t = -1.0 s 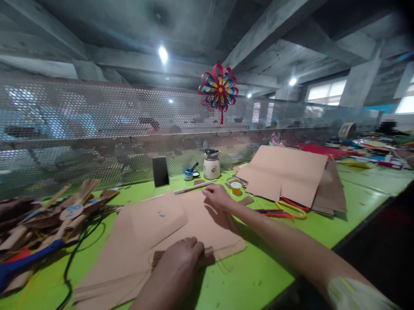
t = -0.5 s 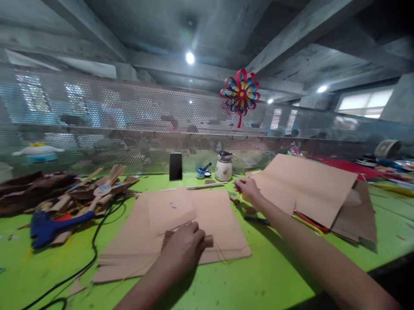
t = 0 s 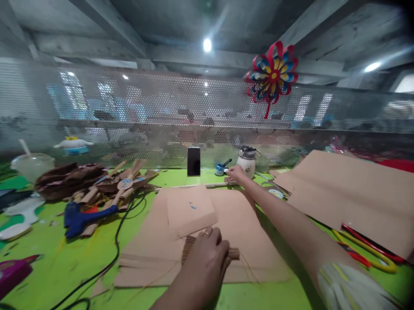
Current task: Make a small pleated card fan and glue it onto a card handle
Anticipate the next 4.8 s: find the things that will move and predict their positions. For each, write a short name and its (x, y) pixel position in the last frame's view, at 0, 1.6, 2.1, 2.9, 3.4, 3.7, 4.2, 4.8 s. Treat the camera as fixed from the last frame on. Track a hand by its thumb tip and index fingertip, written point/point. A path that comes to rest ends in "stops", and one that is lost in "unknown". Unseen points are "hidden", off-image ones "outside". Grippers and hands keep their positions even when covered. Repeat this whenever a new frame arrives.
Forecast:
blue hot glue gun: (84, 219) (84, 219) (74, 221) (245, 156) (278, 178) (275, 185) (292, 183) (273, 185)
pleated card fan with yellow thread: (210, 251) (212, 250) (210, 249) (205, 247) (216, 256) (221, 253) (259, 297) (244, 289)

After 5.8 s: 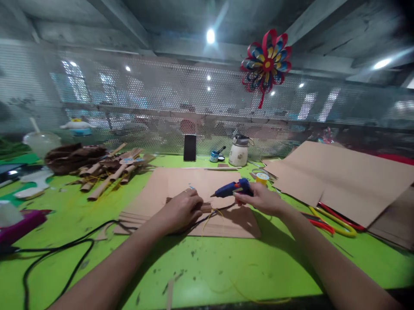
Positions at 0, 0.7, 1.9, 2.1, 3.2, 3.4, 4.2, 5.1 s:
blue hot glue gun: (234, 189) (269, 164) (235, 181) (239, 187) (247, 225) (247, 226) (247, 230) (246, 231)
pleated card fan with yellow thread: (189, 206) (205, 215) (194, 226) (190, 228) (191, 231) stops
left hand: (202, 208)/(202, 209) (216, 216)/(218, 219) (208, 235)/(210, 230) (206, 239)/(209, 227) (207, 246)/(209, 227) (207, 247)/(207, 228) (209, 239)/(206, 232) (208, 239)/(208, 232)
right hand: (233, 197)/(238, 202) (259, 161)/(261, 172) (232, 186)/(237, 192) (239, 195)/(242, 200) (254, 232)/(252, 234) (255, 234)/(252, 235) (254, 236)/(247, 239) (253, 235)/(248, 240)

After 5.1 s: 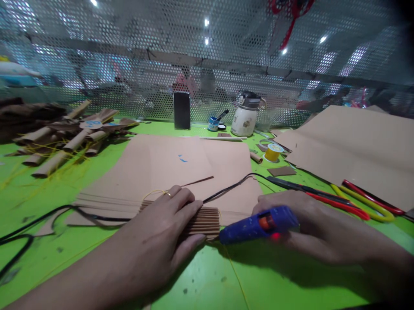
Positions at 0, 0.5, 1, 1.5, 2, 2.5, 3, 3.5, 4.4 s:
blue hot glue gun: (261, 226) (265, 226) (271, 222) (264, 226) (266, 225) (266, 209) (261, 202) (258, 203) (263, 203)
left hand: (203, 231)/(203, 218) (203, 234)/(203, 218) (204, 236)/(203, 219) (202, 235)/(201, 221) (202, 236)/(203, 221) (202, 235)/(201, 223) (205, 231)/(204, 229) (204, 234)/(208, 228) (204, 235)/(209, 222)
right hand: (273, 235)/(264, 239) (275, 237)/(268, 239) (280, 233)/(267, 227) (276, 236)/(264, 238) (275, 235)/(269, 239) (276, 221)/(268, 222) (270, 217)/(260, 213) (266, 217)/(255, 215) (272, 217)/(260, 214)

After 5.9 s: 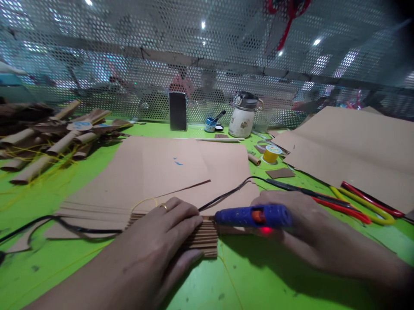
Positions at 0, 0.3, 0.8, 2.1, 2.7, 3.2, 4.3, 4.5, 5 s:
blue hot glue gun: (254, 217) (257, 216) (253, 215) (260, 214) (261, 213) (261, 214) (258, 215) stops

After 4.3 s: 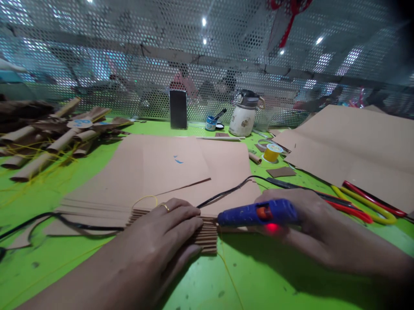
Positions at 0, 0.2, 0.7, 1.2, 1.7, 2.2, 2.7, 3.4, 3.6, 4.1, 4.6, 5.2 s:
right hand: (270, 227)/(264, 231) (270, 224)/(261, 230) (270, 224)/(262, 231) (275, 224)/(266, 230) (270, 223)/(259, 230) (274, 222)/(265, 230) (272, 222)/(266, 234) (272, 222)/(269, 234) (273, 222)/(271, 236) (271, 222)/(270, 236) (272, 223)/(264, 230) (268, 223)/(263, 233)

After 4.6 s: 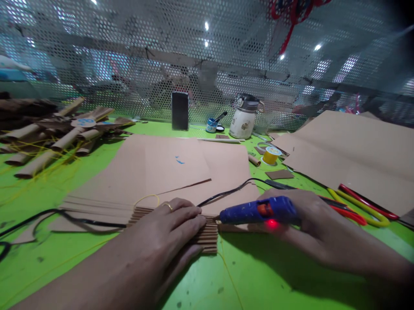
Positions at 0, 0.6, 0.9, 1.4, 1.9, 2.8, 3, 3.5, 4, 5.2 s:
left hand: (202, 241)/(214, 224) (202, 243)/(211, 225) (202, 245)/(211, 226) (201, 243)/(211, 224) (202, 242)/(212, 225) (205, 243)/(213, 227) (203, 245)/(212, 228) (202, 245)/(210, 231) stops
right hand: (270, 223)/(263, 229) (267, 222)/(262, 232) (270, 221)/(261, 230) (268, 221)/(264, 233) (269, 221)/(265, 232) (269, 223)/(267, 235) (268, 224)/(265, 236) (271, 221)/(267, 231) (269, 222)/(263, 230) (260, 220)/(259, 228)

